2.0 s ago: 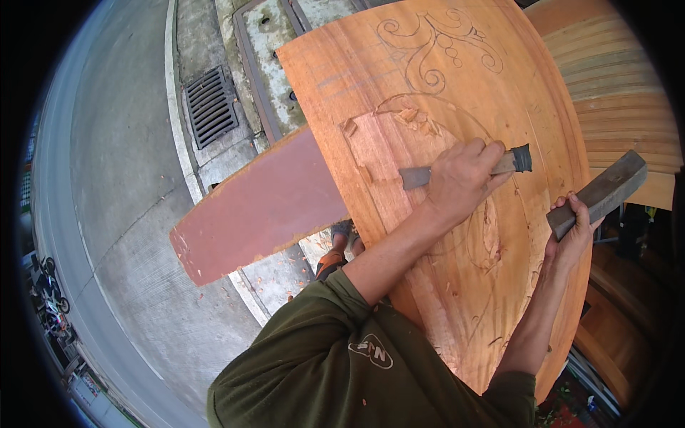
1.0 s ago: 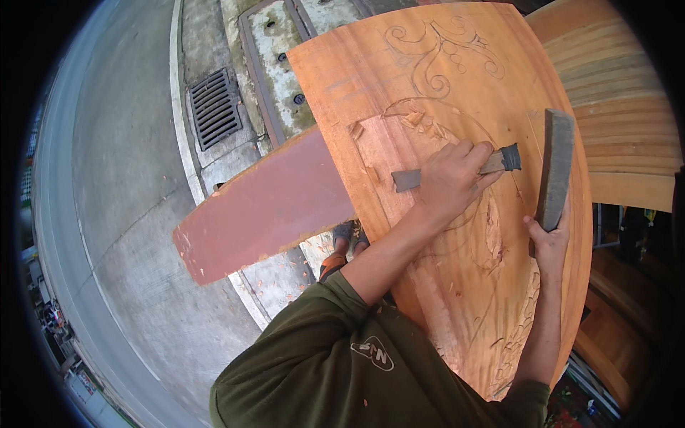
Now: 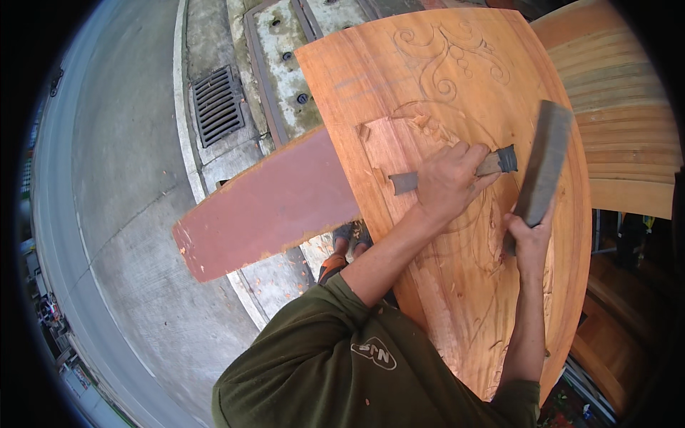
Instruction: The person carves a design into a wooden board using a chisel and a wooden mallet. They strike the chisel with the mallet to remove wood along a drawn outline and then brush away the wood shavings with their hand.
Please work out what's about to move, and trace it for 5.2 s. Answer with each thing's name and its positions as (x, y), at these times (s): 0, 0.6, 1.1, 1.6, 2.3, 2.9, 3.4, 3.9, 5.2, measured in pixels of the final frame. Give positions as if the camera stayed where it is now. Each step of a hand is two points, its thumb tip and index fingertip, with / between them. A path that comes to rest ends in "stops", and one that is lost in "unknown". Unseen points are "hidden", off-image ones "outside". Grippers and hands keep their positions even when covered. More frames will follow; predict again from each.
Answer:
wide chisel with taped handle: (454, 171) (447, 170) (451, 218) (465, 190) (457, 185) (447, 181) (442, 175) (462, 153) (438, 145)
dark wooden block mallet: (539, 174) (565, 177) (540, 185) (596, 209) (564, 194) (524, 182) (538, 177) (606, 198) (512, 148)
left hand: (491, 175)/(480, 153) (485, 174)/(475, 153) (487, 225)/(488, 196) (504, 198)/(500, 175) (496, 191)/(489, 170) (490, 184)/(479, 160) (485, 176)/(472, 154) (505, 161)/(494, 138) (485, 146)/(470, 123)
right hand: (512, 211)/(543, 181) (522, 211)/(554, 179) (513, 232)/(552, 191) (558, 226)/(584, 208) (520, 225)/(552, 195) (508, 230)/(540, 183) (507, 220)/(541, 186) (578, 208)/(594, 200) (506, 190)/(533, 151)

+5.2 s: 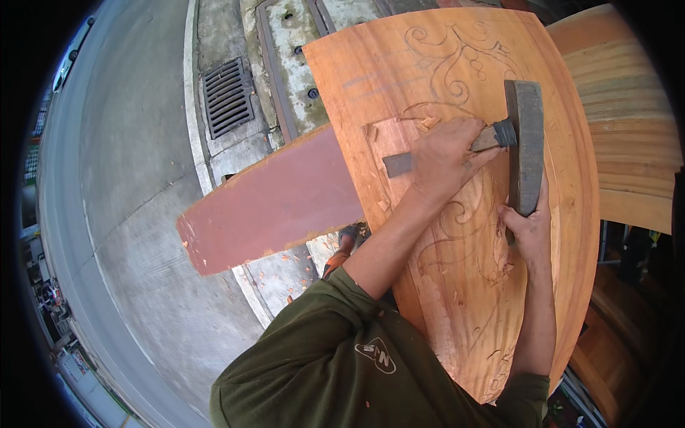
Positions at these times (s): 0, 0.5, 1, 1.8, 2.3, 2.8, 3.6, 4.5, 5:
wide chisel with taped handle: (449, 150) (447, 150) (443, 152) (458, 167) (452, 167) (471, 216) (456, 184) (446, 177) (350, 198)
dark wooden block mallet: (524, 156) (553, 156) (525, 157) (578, 182) (536, 173) (554, 188) (527, 190) (515, 181) (549, 330)
left hand: (498, 153)/(483, 129) (493, 153)/(477, 130) (489, 159)/(473, 130) (501, 173)/(490, 149) (496, 167)/(482, 144) (506, 226)/(508, 192) (501, 187)/(492, 160) (490, 174)/(478, 151) (381, 195)/(372, 168)
right hand: (516, 199)/(546, 160) (527, 196)/(559, 162) (505, 209)/(540, 165) (537, 209)/(567, 182) (508, 219)/(540, 179) (519, 230)/(554, 197) (503, 235)/(533, 195) (494, 236)/(530, 183) (521, 321)/(530, 321)

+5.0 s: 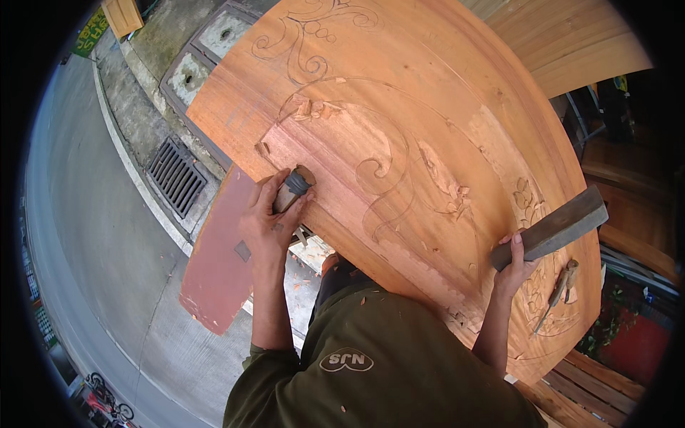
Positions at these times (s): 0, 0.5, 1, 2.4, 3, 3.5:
wide chisel with taped handle: (278, 208) (293, 216) (339, 242) (341, 240) (348, 242) (346, 235)
dark wooden block mallet: (552, 229) (552, 260) (554, 282) (542, 299) (543, 290) (537, 280)
left hand: (303, 190)/(283, 173) (317, 209)/(300, 199) (360, 236)/(342, 214) (368, 238)/(341, 207) (374, 245)/(353, 213) (372, 239)/(346, 209)
right hand: (517, 235)/(528, 229) (515, 252)/(527, 250) (512, 288)/(522, 282) (518, 295)/(515, 292) (513, 282)/(517, 275) (508, 281)/(518, 274)

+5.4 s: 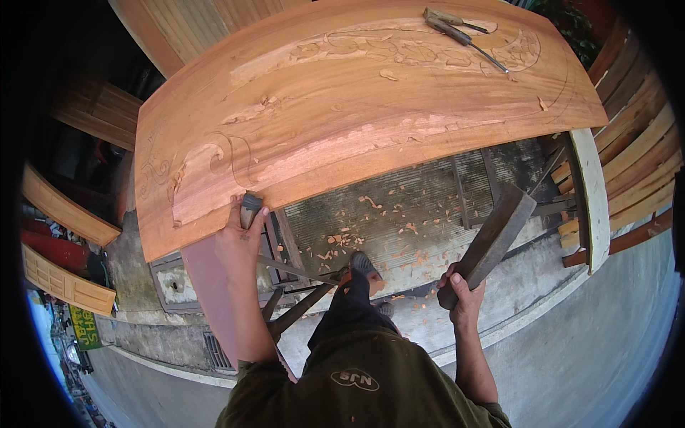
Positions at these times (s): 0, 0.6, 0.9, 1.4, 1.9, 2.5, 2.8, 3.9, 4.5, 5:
wide chisel with taped handle: (247, 216) (368, 166) (426, 164) (432, 210) (419, 256) (399, 207) (394, 202) (393, 187) (390, 183) (388, 178)
dark wooden block mallet: (488, 246) (464, 349) (462, 354) (497, 315) (464, 331) (483, 314) (468, 313) (421, 279) (420, 298) (393, 281)
left hand: (265, 208)/(236, 194) (385, 165)/(391, 133) (424, 176)/(431, 156) (442, 227)/(464, 209) (430, 261)/(441, 258) (416, 226)/(431, 225) (424, 226)/(416, 219) (416, 211)/(413, 208) (422, 203)/(408, 199) (418, 201)/(404, 196)
right hand: (453, 275)/(459, 264) (437, 363)/(451, 355) (436, 360)/(447, 358) (458, 325)/(483, 318) (436, 350)/(449, 335) (438, 334)/(463, 318) (419, 331)/(449, 316) (399, 267)/(432, 254) (400, 263)/(438, 258) (398, 260)/(425, 255)

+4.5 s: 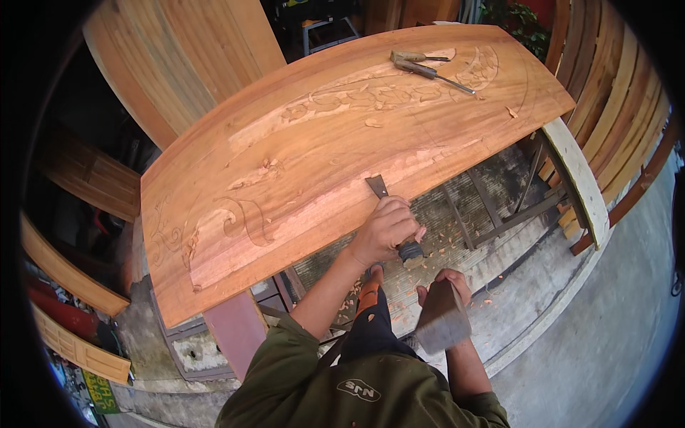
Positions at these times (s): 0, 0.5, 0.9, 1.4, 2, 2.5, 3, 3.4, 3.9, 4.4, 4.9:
wide chisel with taped handle: (393, 219) (390, 216) (387, 220) (413, 218) (416, 214) (410, 211) (413, 210) (411, 203) (402, 199) (413, 221) (406, 214)
dark wooden block mallet: (442, 316) (414, 308) (418, 317) (460, 296) (490, 324) (432, 252) (474, 323) (435, 245) (482, 294) (500, 312) (482, 300)
left hand: (425, 231)/(411, 230) (420, 230)/(407, 228) (411, 232)/(405, 227) (441, 242)/(440, 237) (442, 224)/(430, 228) (441, 220)/(429, 221) (440, 218)/(432, 218) (438, 216)/(428, 217) (434, 210)/(424, 210) (447, 236)/(434, 238) (438, 221)/(423, 227)
right hand: (416, 290)/(450, 275) (414, 288)/(437, 276) (409, 285)/(432, 266) (431, 308)/(459, 289) (430, 295)/(459, 279) (417, 277)/(444, 260) (415, 286)/(444, 273) (414, 269)/(443, 257) (422, 284)/(445, 272) (440, 319)/(470, 293) (435, 296)/(468, 270)

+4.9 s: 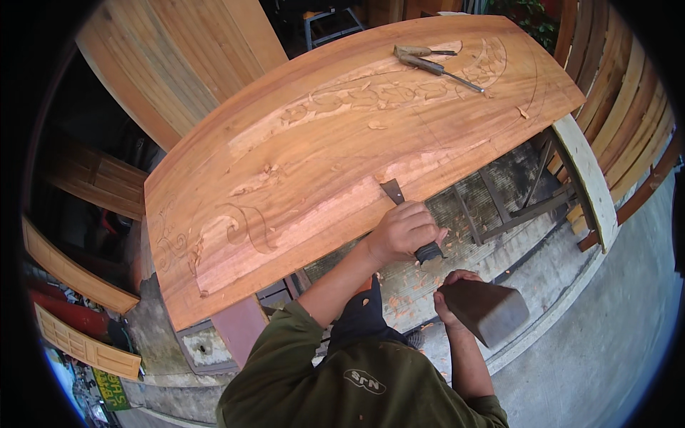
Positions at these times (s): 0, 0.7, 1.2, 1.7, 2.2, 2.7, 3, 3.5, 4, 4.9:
wide chisel with taped handle: (410, 223) (407, 214) (405, 215) (417, 226) (439, 215) (432, 208) (434, 205) (433, 207) (428, 206) (426, 202)
dark wooden block mallet: (485, 309) (439, 254) (489, 311) (500, 307) (517, 345) (470, 252) (472, 246) (489, 271) (505, 313) (460, 249)
left hand: (443, 230)/(428, 236) (436, 235)/(426, 233) (436, 224)/(423, 226) (448, 241)/(441, 236) (468, 226)/(458, 229) (467, 223)/(457, 224) (467, 221)/(456, 222) (455, 229)/(450, 223) (455, 229)/(446, 223) (454, 225)/(444, 218)
right hand: (438, 304)/(472, 278) (412, 280)/(442, 267) (425, 301)/(457, 280) (444, 317)/(469, 284) (459, 318)/(496, 289) (438, 280)/(467, 268) (435, 272)/(462, 258) (449, 290)/(473, 273) (447, 307)/(474, 285) (423, 278)/(451, 263)

